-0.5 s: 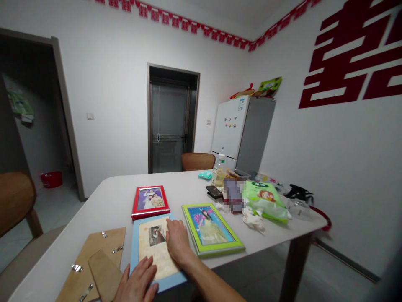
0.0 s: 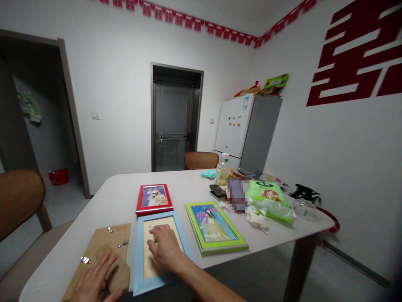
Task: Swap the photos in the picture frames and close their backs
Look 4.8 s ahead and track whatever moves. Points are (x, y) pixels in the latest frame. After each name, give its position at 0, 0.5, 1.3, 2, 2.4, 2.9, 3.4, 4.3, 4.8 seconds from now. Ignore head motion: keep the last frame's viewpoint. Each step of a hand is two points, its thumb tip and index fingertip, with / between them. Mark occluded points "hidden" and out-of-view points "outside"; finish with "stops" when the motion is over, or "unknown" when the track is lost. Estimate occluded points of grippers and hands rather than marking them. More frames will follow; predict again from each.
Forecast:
light blue picture frame: (162, 248) (162, 248) (162, 248) (157, 246) (154, 248) (155, 248) (153, 249) (155, 255) (163, 240)
brown backing board with stand: (102, 261) (103, 261) (160, 244) (162, 244) (160, 245) (159, 246) (158, 246) (160, 252) (166, 237)
left hand: (115, 289)/(117, 261) (85, 298)/(87, 274) (152, 273)/(154, 263) (155, 293)/(154, 266) (156, 294)/(153, 263) (154, 294)/(151, 258) (153, 295)/(153, 265) outside/(159, 274) (154, 285)/(162, 248)
right hand: (150, 242)/(149, 235) (103, 287)/(108, 263) (172, 258)/(165, 251) (175, 235)/(172, 235) (175, 236)/(173, 240) (164, 278)/(156, 276) (144, 249)/(145, 258) (157, 218)/(158, 224) (178, 225)/(175, 225)

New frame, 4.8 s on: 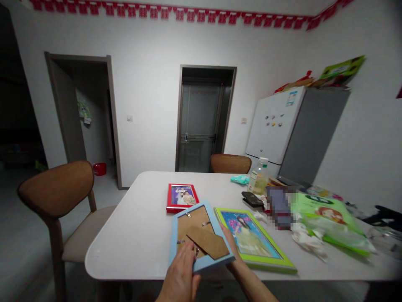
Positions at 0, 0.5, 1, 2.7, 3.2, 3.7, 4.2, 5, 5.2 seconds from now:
light blue picture frame: (199, 237) (197, 257) (196, 259) (247, 231) stops
brown backing board with stand: (199, 236) (196, 255) (194, 257) hidden hidden hidden hidden hidden hidden
red picture frame: (182, 195) (182, 195) (182, 195) (182, 195) (182, 197) (186, 205) (177, 220) (188, 245) (188, 246)
purple wedding photo: (182, 195) (182, 195) (182, 195) (182, 195) (182, 196) (187, 204) hidden hidden hidden
brown backing board with stand: hidden hidden hidden hidden hidden hidden (168, 225) (187, 243) (187, 244)
left hand: (189, 278)/(197, 245) (193, 295)/(199, 279) outside/(199, 278) (235, 255)/(235, 237) unknown
right hand: (211, 227)/(207, 226) (191, 226)/(190, 229) (188, 225)/(190, 227) (260, 224)/(254, 219) (186, 212)/(184, 201) (188, 222)/(183, 211) (188, 254)/(184, 228) (210, 248)/(200, 233) (214, 250)/(201, 235)

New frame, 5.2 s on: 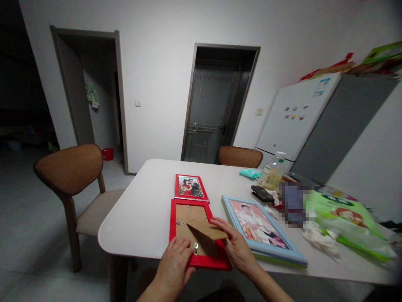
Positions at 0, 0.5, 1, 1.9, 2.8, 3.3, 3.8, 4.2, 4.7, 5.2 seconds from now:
purple wedding photo: hidden hidden hidden hidden hidden hidden (196, 228) (198, 228) (181, 220) (170, 228)
brown backing board with stand: (195, 230) (194, 229) (195, 230) (193, 228) (192, 227) (194, 219) (151, 222) (152, 227) (144, 225) (144, 225)
left hand: (188, 268)/(195, 251) (188, 269)/(190, 250) (188, 268)/(189, 240) (187, 265)/(190, 239) (187, 269)/(190, 245) (181, 235)/(178, 218) (140, 227)/(140, 217) (152, 230)/(152, 216) (181, 222)/(185, 203) (153, 239)/(154, 227)
right hand: (222, 238)/(209, 223) (217, 247)/(208, 233) (207, 221)/(203, 220) (179, 221)/(178, 224) (197, 236)/(196, 226) (198, 226)/(195, 217) (213, 228)/(212, 216) (215, 223)/(216, 207) (213, 217)/(216, 203) (217, 227)/(215, 218)

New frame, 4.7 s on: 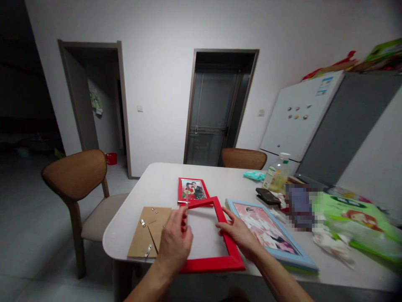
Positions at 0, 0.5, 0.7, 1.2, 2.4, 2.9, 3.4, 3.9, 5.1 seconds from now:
purple wedding photo: (185, 225) (174, 233) (175, 233) (173, 225) (208, 236) (205, 235) (208, 236) (208, 236) hidden
brown backing board with stand: (151, 232) (151, 232) (151, 232) (151, 232) (151, 232) (151, 232) (155, 230) (188, 230) (198, 230)
left hand: (185, 227)/(188, 208) (157, 244)/(158, 232) (156, 245)/(158, 235) (177, 255)/(184, 229) (199, 268)/(198, 246) (207, 279)/(202, 251) (139, 261)/(143, 239) (188, 264)/(189, 240) (193, 280)/(194, 258)
right hand: (218, 222)/(220, 207) (222, 231)/(220, 223) (221, 232)/(219, 224) (185, 223)/(187, 204) (219, 226)/(212, 215) (213, 226)/(214, 223) (157, 254)/(161, 239) (213, 252)/(201, 236) (216, 248)/(209, 238)

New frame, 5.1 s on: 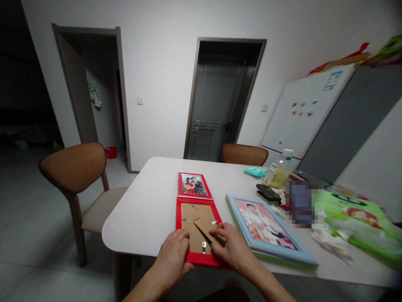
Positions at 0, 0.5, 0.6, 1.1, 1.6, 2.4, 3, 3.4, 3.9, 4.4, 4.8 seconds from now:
red picture frame: (202, 230) (199, 231) (199, 231) (198, 231) (198, 233) (198, 233) (197, 233) (197, 233) (196, 236) (207, 207) (266, 216)
brown backing board with stand: (201, 228) (198, 229) (198, 230) (197, 229) (197, 232) (196, 232) (194, 232) (195, 231) (194, 234) hidden hidden
left hand: (193, 275)/(194, 254) (186, 271)/(191, 253) (188, 270)/(192, 254) (190, 270)/(191, 256) (190, 268)/(191, 254) (193, 271)/(190, 251) (194, 271)/(190, 245) (194, 272)/(191, 246) (197, 286)/(198, 252) (214, 232)/(208, 223) (251, 236)/(244, 216)
right hand: (216, 245)/(209, 235) (210, 245)/(204, 236) (208, 245)/(203, 237) (205, 245)/(197, 241) (205, 260)/(194, 256) (202, 225)/(196, 221) (187, 225)/(180, 224) (190, 205)/(191, 207) (204, 209)/(202, 210) (212, 225)/(202, 219) (280, 213)/(274, 204)

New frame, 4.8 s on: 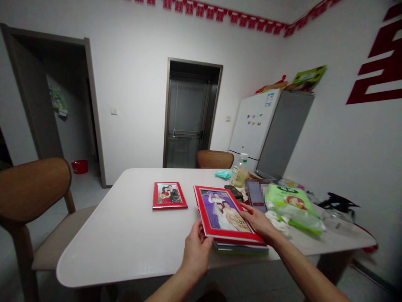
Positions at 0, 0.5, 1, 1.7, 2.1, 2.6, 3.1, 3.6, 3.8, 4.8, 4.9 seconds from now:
red picture frame: (226, 214) (230, 221) stops
purple wedding photo: (226, 211) (230, 219) (232, 221) stops
red picture frame with couple photo: (169, 195) (169, 195) (170, 198) (159, 224) (157, 226) (167, 235) stops
left hand: (212, 235)/(207, 217) (202, 232)/(198, 217) (172, 222)/(169, 209) (166, 248)/(169, 226) (144, 245)/(134, 227) (150, 268)/(144, 246) (153, 277)/(154, 252) stops
right hand: (237, 210)/(234, 202) (238, 213)/(236, 206) (184, 225)/(183, 212) (184, 224)/(184, 213) (163, 239)/(160, 228) (172, 248)/(167, 239) (169, 256)/(162, 249) (154, 236)/(152, 235) (152, 228)/(151, 232) (182, 228)/(178, 229) (183, 226)/(179, 229)

